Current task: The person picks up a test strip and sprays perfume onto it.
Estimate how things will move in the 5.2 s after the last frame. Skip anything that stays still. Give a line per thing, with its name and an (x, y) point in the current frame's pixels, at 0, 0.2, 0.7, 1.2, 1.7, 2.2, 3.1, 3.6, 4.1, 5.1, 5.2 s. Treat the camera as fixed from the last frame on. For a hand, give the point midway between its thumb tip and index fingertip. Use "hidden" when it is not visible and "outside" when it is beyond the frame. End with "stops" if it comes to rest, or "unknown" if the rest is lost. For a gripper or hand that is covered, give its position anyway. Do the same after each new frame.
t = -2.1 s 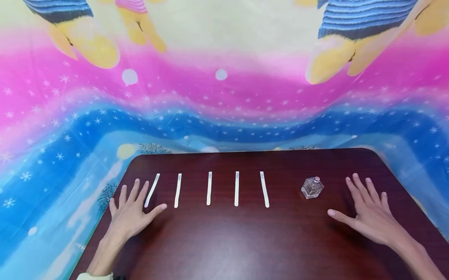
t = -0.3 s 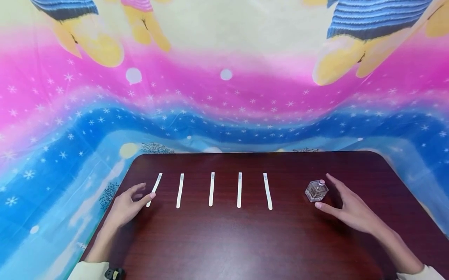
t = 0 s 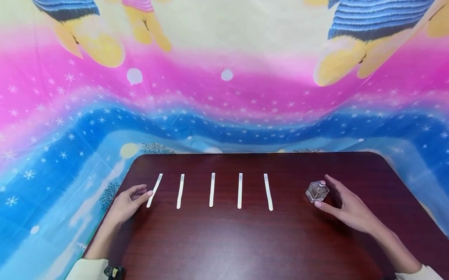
white paper test strip: (155, 190) (155, 190) (155, 190) (155, 189) (155, 189) (157, 189) (159, 189) (156, 188) (156, 186) (162, 183) (162, 183)
left hand: (151, 190) (150, 190) (151, 193) (153, 197) (153, 199) (152, 199) (153, 199) (153, 199) (153, 198) (159, 195) (160, 195)
right hand: (325, 189) (323, 189) (320, 190) (318, 189) (317, 189) (317, 189) (317, 191) (317, 193) (320, 189) stops

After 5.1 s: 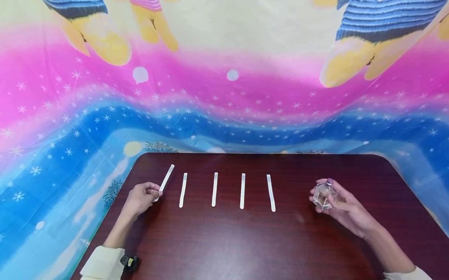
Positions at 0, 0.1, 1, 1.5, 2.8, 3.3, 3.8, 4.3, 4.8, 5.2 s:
white paper test strip: (165, 182) (165, 182) (175, 180) (184, 181) (201, 184) (207, 185) (215, 186) (216, 185) (227, 187) (237, 187)
clear glass perfume bottle: (323, 195) (323, 195) (323, 195) (321, 195) (316, 196) (314, 195) (311, 193) (310, 193) (306, 193) (303, 192)
left hand: (162, 193) (163, 193) (173, 191) (181, 192) (200, 194) (206, 195) (214, 195) (215, 195) (226, 198) (237, 198)
right hand: (325, 190) (325, 190) (326, 186) (324, 186) (318, 185) (315, 184) (312, 182) (309, 183) (305, 182) (302, 181)

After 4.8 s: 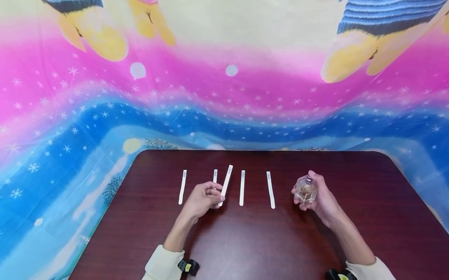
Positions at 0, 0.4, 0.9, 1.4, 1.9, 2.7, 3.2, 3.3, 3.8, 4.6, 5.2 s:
white paper test strip: (226, 184) (236, 185) (243, 185) (250, 188) (250, 188) (256, 191) stops
clear glass perfume bottle: (306, 191) (303, 189) (297, 186) (292, 185) (289, 185) (286, 187) (281, 185) (280, 184) (280, 185) (282, 183) (285, 183)
left hand: (225, 195) (236, 196) (244, 196) (251, 198) (250, 199) (256, 201) stops
right hand: (305, 180) (302, 178) (296, 176) (291, 174) (288, 175) (284, 177) (279, 175) (279, 174) (279, 175) (282, 172) (285, 172)

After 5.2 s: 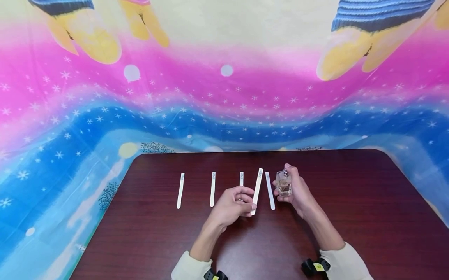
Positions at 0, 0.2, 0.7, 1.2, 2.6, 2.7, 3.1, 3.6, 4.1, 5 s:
white paper test strip: (257, 191) (257, 191) (254, 191) (251, 191) (218, 188) (215, 188) (202, 186) (189, 187) (176, 187) (162, 188)
clear glass perfume bottle: (283, 183) (283, 183) (285, 183) (284, 184) (290, 185) (290, 185) (293, 185) (298, 186) (304, 187) (310, 187)
left hand: (259, 201) (258, 201) (256, 201) (252, 201) (217, 197) (215, 197) (201, 195) (188, 195) (175, 195) (161, 197)
right hand: (284, 171) (284, 171) (285, 171) (285, 172) (290, 172) (291, 172) (293, 173) (298, 174) (304, 175) (310, 174)

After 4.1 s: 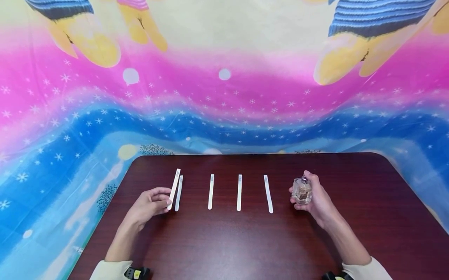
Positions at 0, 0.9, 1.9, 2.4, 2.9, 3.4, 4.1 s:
white paper test strip: (174, 189) (160, 191) (154, 192) stops
left hand: (173, 197) (160, 199) (151, 199) stops

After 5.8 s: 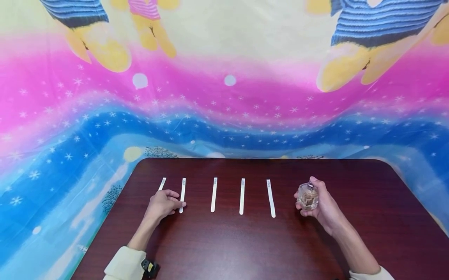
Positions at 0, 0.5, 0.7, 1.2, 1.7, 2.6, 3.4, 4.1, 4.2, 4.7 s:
white paper test strip: (182, 194) (183, 194) (185, 194) (189, 194) (191, 193) (193, 190) (207, 182) (212, 183) stops
clear glass perfume bottle: (308, 197) (309, 197) (308, 197) (307, 197) (307, 197) (306, 196) (304, 192) (297, 191) (299, 191) (302, 189)
left hand: (183, 203) (181, 204) (181, 204) (184, 205) (185, 205) (191, 201) (207, 191) (212, 193) stops
right hand: (307, 186) (308, 186) (307, 186) (306, 186) (306, 186) (306, 185) (303, 182) (297, 179) (299, 178) (303, 177)

